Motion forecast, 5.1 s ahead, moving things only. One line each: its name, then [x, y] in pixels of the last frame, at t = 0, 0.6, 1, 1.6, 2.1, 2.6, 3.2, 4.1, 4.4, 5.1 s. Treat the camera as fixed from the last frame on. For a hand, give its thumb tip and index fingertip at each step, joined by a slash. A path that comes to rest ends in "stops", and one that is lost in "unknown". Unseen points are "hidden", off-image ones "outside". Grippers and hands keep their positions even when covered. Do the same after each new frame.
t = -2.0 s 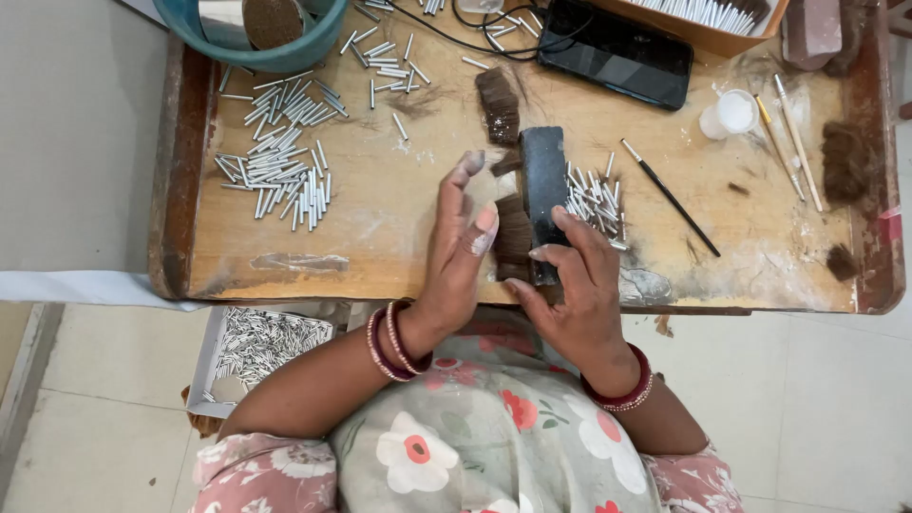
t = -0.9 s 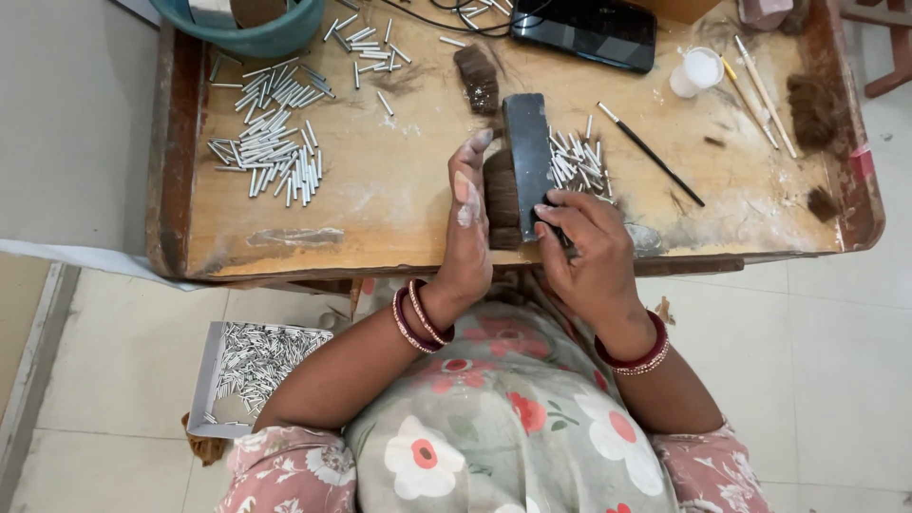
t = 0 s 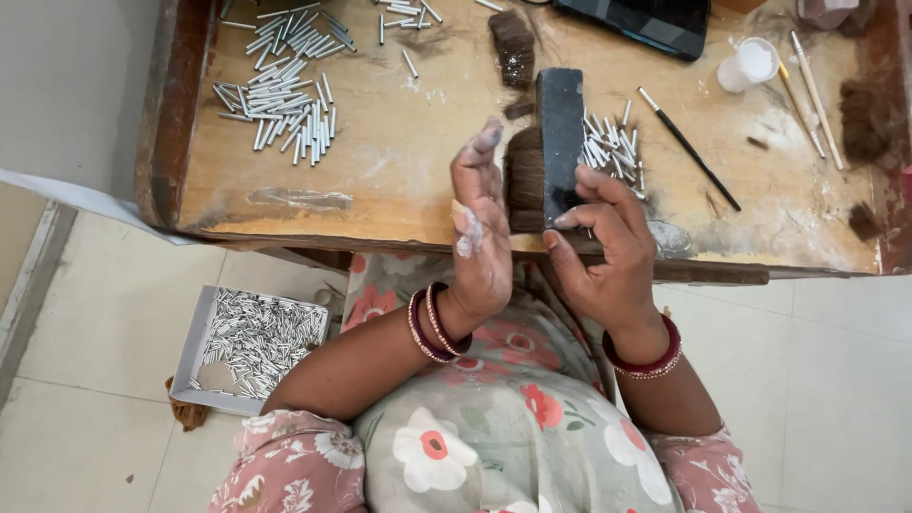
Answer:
small silver ferrule tube: hidden hidden hidden hidden hidden hidden hidden [587, 257] [578, 248] [564, 263]
left hand: [463, 211]/[488, 130] [494, 239]/[491, 184] [527, 250]/[520, 238] [572, 275]/[557, 273] [526, 258]/[518, 268] [542, 267]/[533, 280] [338, 122]/[340, 112] [586, 266]/[584, 258] [559, 240]/[561, 237] [558, 268]/[567, 259]
right hand: [551, 233]/[567, 219] [538, 236]/[541, 235] [550, 241]/[558, 238] [592, 279]/[605, 273] [619, 260]/[626, 255] [550, 267]/[561, 260] [618, 253]/[624, 240] [624, 264]/[625, 249] [617, 271]/[615, 252] [571, 284]/[598, 281]

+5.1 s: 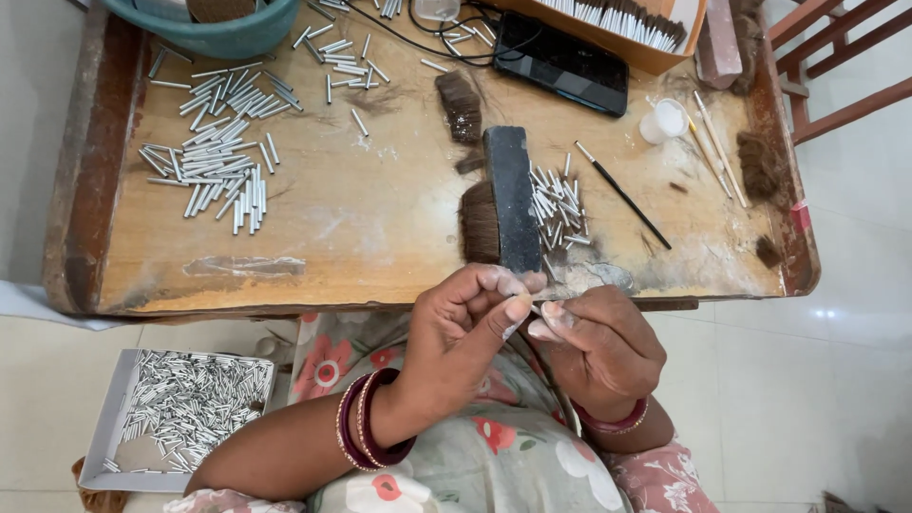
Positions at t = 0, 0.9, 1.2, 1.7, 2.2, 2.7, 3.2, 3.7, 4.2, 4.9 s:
thin black-handled brush tool: [624, 195] [624, 195] [624, 195] [624, 195] [624, 195] [624, 195] [624, 195] [594, 281] [539, 302] [532, 313]
small tuft of brown bristles: [537, 306] hidden hidden hidden hidden hidden [515, 311] hidden hidden hidden
small silver ferrule tube: [522, 299] [515, 297] [526, 297] [527, 295] [519, 301] [525, 307] [510, 311] [469, 269] [463, 262] [462, 279]
left hand: [517, 305]/[523, 296] [501, 294]/[505, 290] [513, 293]/[514, 295] [515, 293]/[521, 291] [506, 294]/[507, 293] [517, 305]/[513, 306] [509, 316]/[511, 311] [453, 259]/[458, 255] [448, 259]/[452, 253] [460, 282]/[454, 281]
right hand: [530, 319]/[555, 315] [524, 302]/[541, 291] [528, 301]/[549, 295] [532, 300]/[552, 300] [531, 304]/[543, 304] [531, 310]/[556, 318] [530, 318]/[546, 316] [599, 280]/[606, 277] [554, 310]/[563, 305] [542, 318]/[550, 310]

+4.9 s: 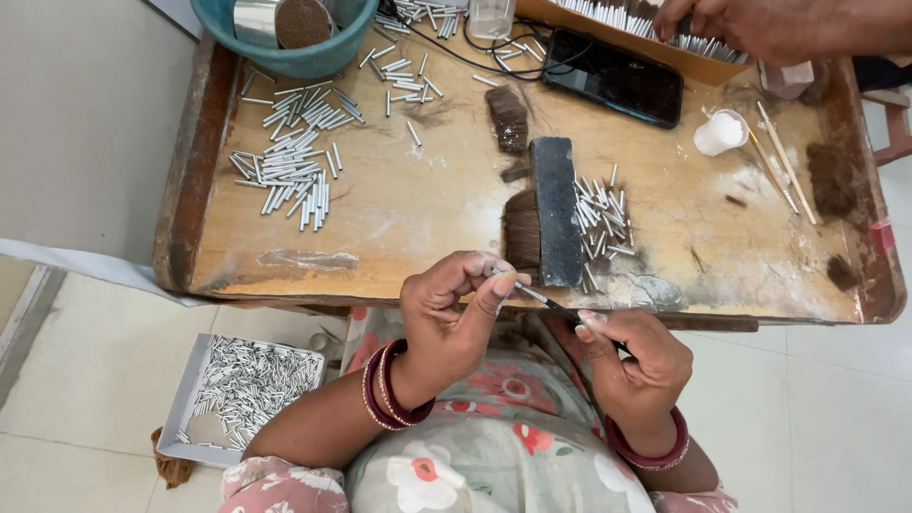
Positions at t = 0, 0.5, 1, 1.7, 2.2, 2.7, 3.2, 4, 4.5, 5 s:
thin black-handled brush tool: [573, 316] [568, 323] [568, 316] [568, 318] [604, 356] [643, 398] [615, 410] [699, 246] [625, 194] [734, 206]
small silver ferrule tube: [506, 278] [499, 284] [457, 257] [500, 278] [529, 309] [559, 339] [571, 334] [668, 241] stops
left hand: [504, 280]/[498, 280] [495, 281]/[496, 285] [452, 260]/[458, 259] [494, 279]/[491, 288] [546, 325]/[550, 315] [540, 320]/[543, 321] [558, 337]/[560, 327] [510, 251]/[502, 246] [501, 237]/[494, 224] [503, 237]/[497, 228]
right hand: [584, 324]/[592, 317] [576, 324]/[581, 317] [579, 322]/[588, 316] [581, 323]/[587, 318] [570, 349]/[580, 327] [572, 350]/[585, 343] [573, 343]/[590, 336] [679, 251]/[693, 245] [617, 214]/[630, 214] [674, 217]/[688, 213]

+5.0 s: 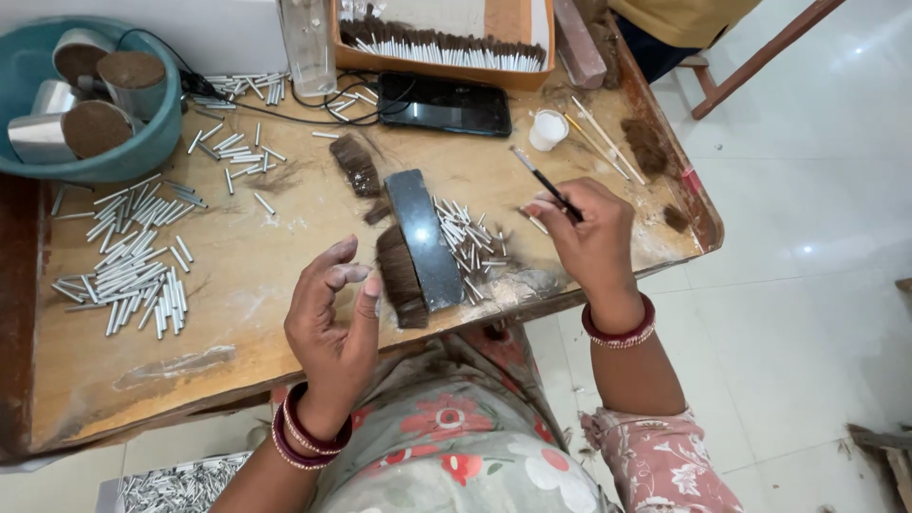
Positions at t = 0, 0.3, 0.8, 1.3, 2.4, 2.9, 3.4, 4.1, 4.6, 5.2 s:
thin black-handled brush tool: [557, 195] [553, 239] [521, 327] [473, 313] [539, 375] [525, 408] [572, 269] [568, 222] [525, 332] [526, 342]
small silver ferrule tube: [537, 224] [518, 253] [478, 312] [407, 294] [459, 348] [469, 343] [498, 289] [536, 219] stops
left hand: [374, 280]/[366, 273] [373, 276]/[367, 267] [468, 324]/[473, 306] [381, 283]/[388, 279] [435, 348]/[444, 340] [464, 354]/[466, 360] [401, 302]/[373, 259] [370, 283]/[360, 267] [458, 327]/[463, 303] [453, 305]/[464, 304]
right hand: [524, 213]/[535, 206] [522, 244]/[542, 240] [468, 339]/[490, 324] [477, 317]/[482, 304] [474, 353]/[482, 339] [473, 353]/[486, 342] [551, 254]/[550, 246] [538, 227]/[545, 225] [470, 326]/[481, 314] [471, 301]/[480, 299]

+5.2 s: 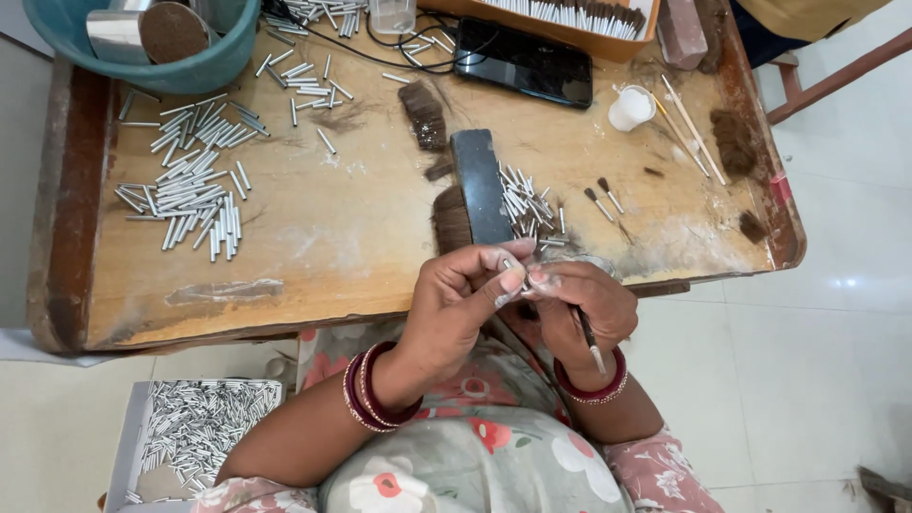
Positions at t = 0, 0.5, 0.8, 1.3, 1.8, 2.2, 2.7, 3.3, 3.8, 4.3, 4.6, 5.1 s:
thin black-handled brush tool: [584, 326] [529, 295] [522, 289] [556, 313] [597, 376] [572, 399] [636, 203] [600, 286] [595, 342] [598, 358] [587, 360] [629, 238]
small silver ferrule tube: [522, 278] [443, 250] [454, 261] [457, 277] [510, 323] [508, 309] [616, 196] [602, 208] stops
small silver ferrule tube: hidden hidden hidden hidden hidden hidden hidden hidden [508, 289] [509, 311] [516, 309] [602, 208]
left hand: [514, 276]/[524, 277] [437, 251]/[441, 243] [446, 258]/[448, 256] [468, 288]/[464, 287] [487, 304]/[494, 309] [507, 321]/[515, 319] [422, 224]/[405, 194] [484, 271]/[487, 256] [513, 308]/[512, 295] [490, 290]/[498, 293] [512, 314]/[516, 300] [459, 255]/[435, 211]
right hand: [531, 276]/[543, 275] [534, 299]/[535, 278] [531, 292]/[535, 279] [523, 309]/[539, 289] [525, 334]/[530, 321] [522, 338]/[534, 330] [609, 207]/[620, 197] [554, 278]/[594, 248] [527, 313]/[535, 300] [521, 324]/[528, 314] [515, 322]/[521, 307] [608, 226]/[617, 220]

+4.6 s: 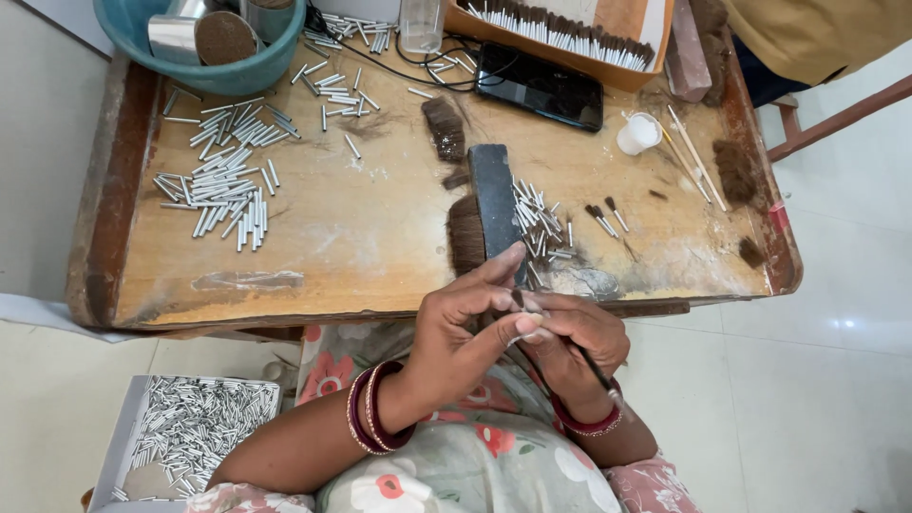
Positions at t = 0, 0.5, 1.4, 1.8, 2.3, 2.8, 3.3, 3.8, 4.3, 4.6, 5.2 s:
thin black-handled brush tool: [594, 369] [637, 255] [562, 316] [542, 294] [536, 296] [590, 367] [602, 380] [603, 362] [589, 239] [610, 264] [576, 361]
small silver ferrule tube: [529, 313] [614, 224] [622, 215] stops
small silver ferrule tube: hidden hidden [535, 284] [488, 258] [482, 263] [504, 290] [529, 320] [544, 315] [592, 254] [620, 218] [620, 218]
small silver ferrule tube: hidden hidden hidden hidden hidden hidden hidden hidden hidden [571, 256] [521, 320]
left hand: [524, 319]/[528, 305] [475, 259]/[455, 215] [515, 293]/[527, 274] [467, 253]/[472, 246] [473, 260]/[474, 263] [533, 324]/[527, 307] [513, 312]/[522, 316] [532, 321]/[540, 308] [461, 249]/[448, 226] [502, 261]/[502, 248] [527, 303]/[533, 305]
right hand: [525, 328]/[532, 314] [618, 242]/[627, 237] [538, 293]/[545, 284] [545, 300]/[553, 287] [543, 299]/[549, 291] [538, 334]/[545, 319] [542, 347]/[548, 333] [550, 329]/[550, 315] [586, 247]/[594, 245] [585, 245]/[600, 239] [538, 309]/[553, 309]

